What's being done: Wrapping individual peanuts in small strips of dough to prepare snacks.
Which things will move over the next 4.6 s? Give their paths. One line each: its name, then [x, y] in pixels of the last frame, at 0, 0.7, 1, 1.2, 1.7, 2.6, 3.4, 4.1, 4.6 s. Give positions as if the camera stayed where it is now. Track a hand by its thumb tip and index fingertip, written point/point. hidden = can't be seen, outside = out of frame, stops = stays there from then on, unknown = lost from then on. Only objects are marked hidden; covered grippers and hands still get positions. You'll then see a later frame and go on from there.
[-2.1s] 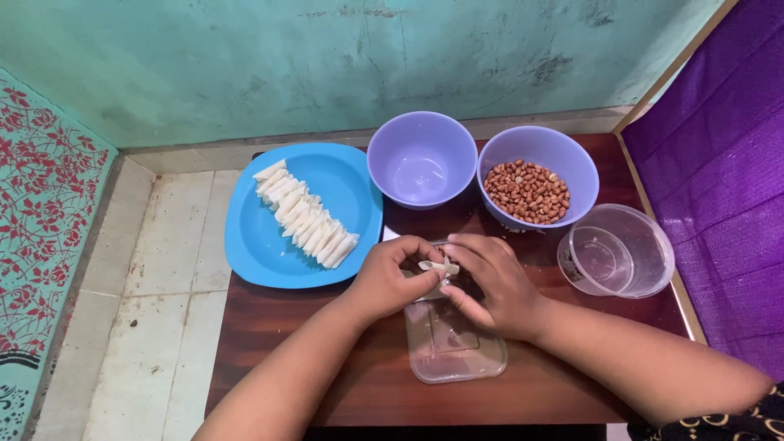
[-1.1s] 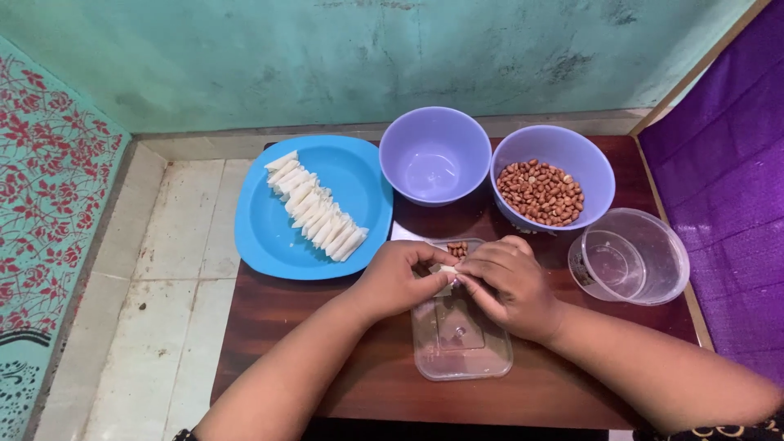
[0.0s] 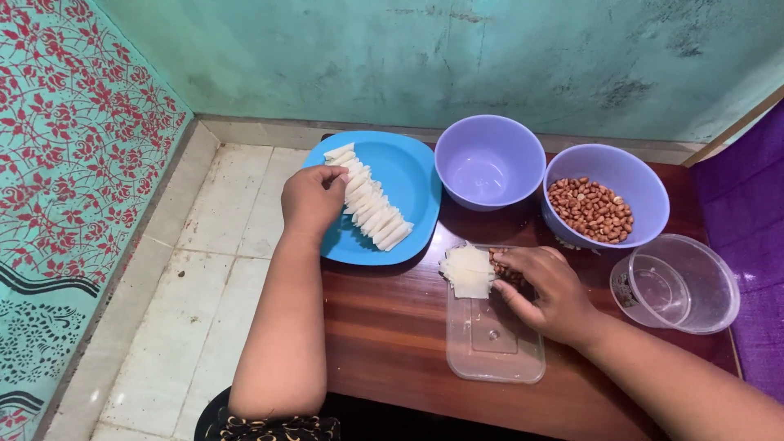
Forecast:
small white dough wrapper: hidden hidden hidden [472, 263] [478, 265] [491, 284] [491, 274] [464, 243] [489, 256]
left hand: [339, 183]/[345, 177] [396, 188]/[397, 178] [457, 273]/[453, 257] [456, 275]/[452, 264] [467, 266]/[467, 266] [478, 287]/[481, 285] [485, 274]/[490, 276] [474, 252]/[476, 233] [486, 260]/[485, 265]
right hand: [498, 281]/[497, 255] [491, 284]/[491, 265] [487, 291]/[488, 276] [486, 290]/[487, 273] [488, 293]/[484, 276] [509, 284]/[488, 269] [495, 290]/[496, 283] [501, 290]/[503, 283] [503, 289]/[511, 281]

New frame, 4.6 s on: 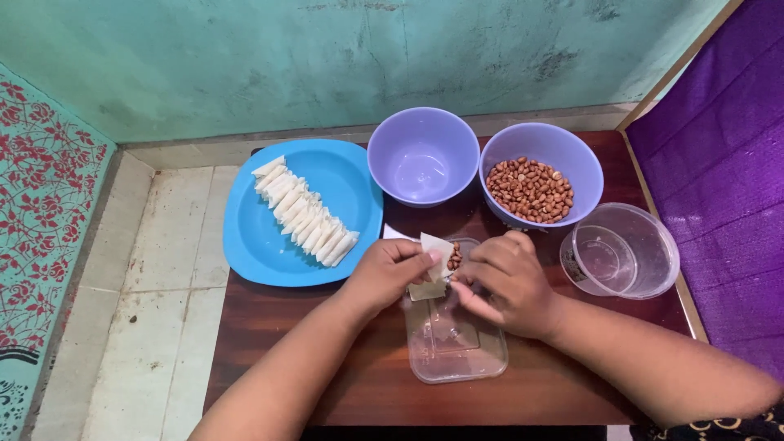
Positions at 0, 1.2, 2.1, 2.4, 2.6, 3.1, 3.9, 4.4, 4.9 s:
left hand: [433, 258]/[434, 262] [443, 282]/[453, 257] [455, 291]/[451, 270] [443, 284]/[447, 270] [447, 281]/[450, 275] [449, 284]/[447, 270] [446, 285]/[444, 267] [454, 285]/[447, 278] [444, 282]/[441, 281]

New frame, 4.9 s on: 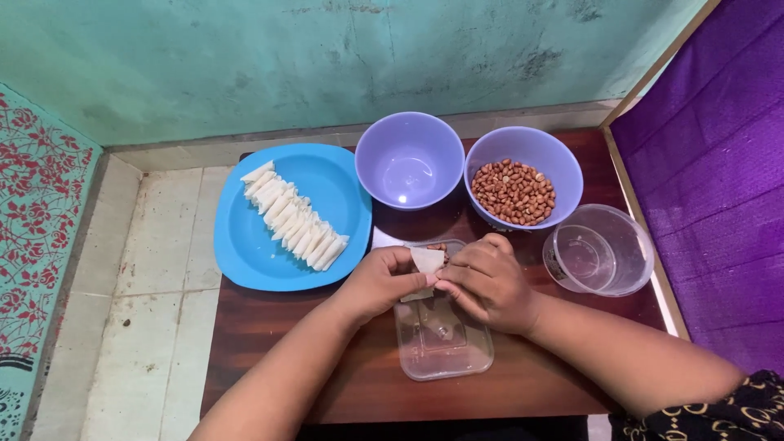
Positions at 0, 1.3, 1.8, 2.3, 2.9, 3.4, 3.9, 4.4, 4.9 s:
left hand: [435, 282]/[432, 281] [434, 288]/[437, 274] [432, 273]/[432, 256] [425, 274]/[420, 270] [420, 272]/[421, 268] [420, 276]/[423, 268] [422, 278]/[425, 268] [424, 274]/[429, 264] [424, 270]/[426, 263]
right hand: [442, 283]/[439, 275] [439, 283]/[443, 276] [452, 274]/[449, 258] [433, 285]/[430, 273] [429, 278]/[430, 270] [431, 274]/[433, 266] [433, 271]/[438, 264] [433, 273]/[434, 265] [436, 266]/[431, 254]

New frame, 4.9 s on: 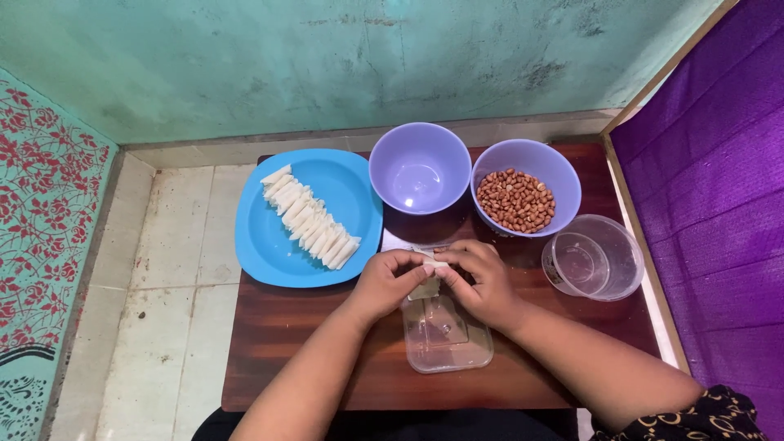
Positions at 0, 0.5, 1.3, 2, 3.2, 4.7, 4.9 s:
small white dough wrapper: [435, 263] [435, 268] [294, 211] hidden hidden hidden hidden
small white dough wrapper: hidden hidden hidden [414, 271] [423, 274] [443, 254] [427, 259]
left hand: [429, 272]/[431, 265] [429, 279]/[429, 267] [291, 220]/[288, 213] [293, 218]/[290, 209] [435, 295]/[429, 273] [423, 268]/[418, 279] [431, 279]/[425, 271]
right hand: [440, 269]/[436, 257] [435, 274]/[437, 264] [436, 274]/[433, 258] [438, 272]/[436, 256] [437, 272]/[437, 278] [452, 254]/[445, 268] [429, 281]/[426, 260]

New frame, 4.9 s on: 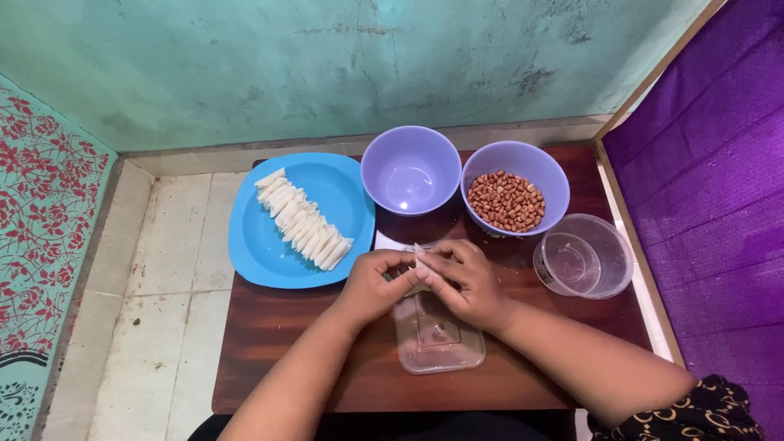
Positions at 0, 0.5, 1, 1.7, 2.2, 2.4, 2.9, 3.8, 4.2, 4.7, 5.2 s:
small white dough wrapper: [420, 256] [421, 261] [415, 264] [395, 238] [399, 241] [405, 244] [406, 246] [423, 262] [419, 265] stops
left hand: [424, 275]/[419, 268] [413, 273]/[416, 263] [417, 280]/[416, 265] [393, 249]/[390, 237] [394, 251]/[397, 243] [397, 253]/[401, 243] [399, 255]/[400, 248] [422, 278]/[424, 268] [419, 293]/[422, 276] [419, 293]/[422, 278] [421, 284]/[419, 276]
right hand: [422, 278]/[419, 257] [436, 265]/[434, 229] [433, 270]/[435, 273] [446, 272]/[447, 265] [447, 272]/[444, 262] [444, 271]/[444, 260] [442, 270]/[446, 264] [433, 284]/[433, 277] stops

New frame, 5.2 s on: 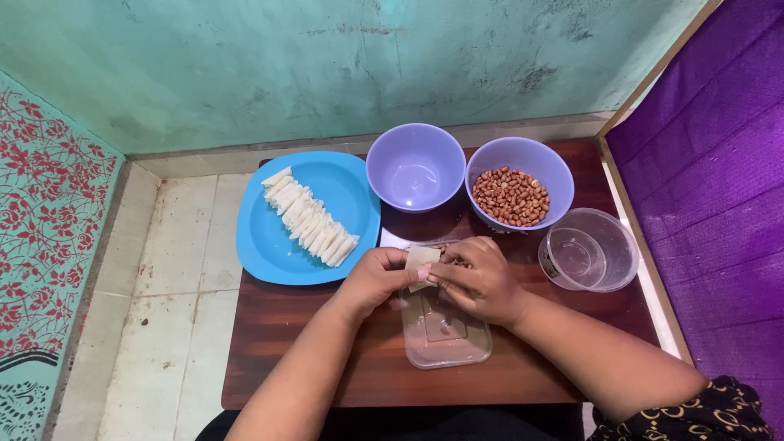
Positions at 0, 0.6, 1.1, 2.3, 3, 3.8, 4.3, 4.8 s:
left hand: [424, 276]/[423, 269] [425, 279]/[424, 271] [422, 275]/[425, 270] [418, 273]/[425, 267] [421, 270]/[426, 256] stops

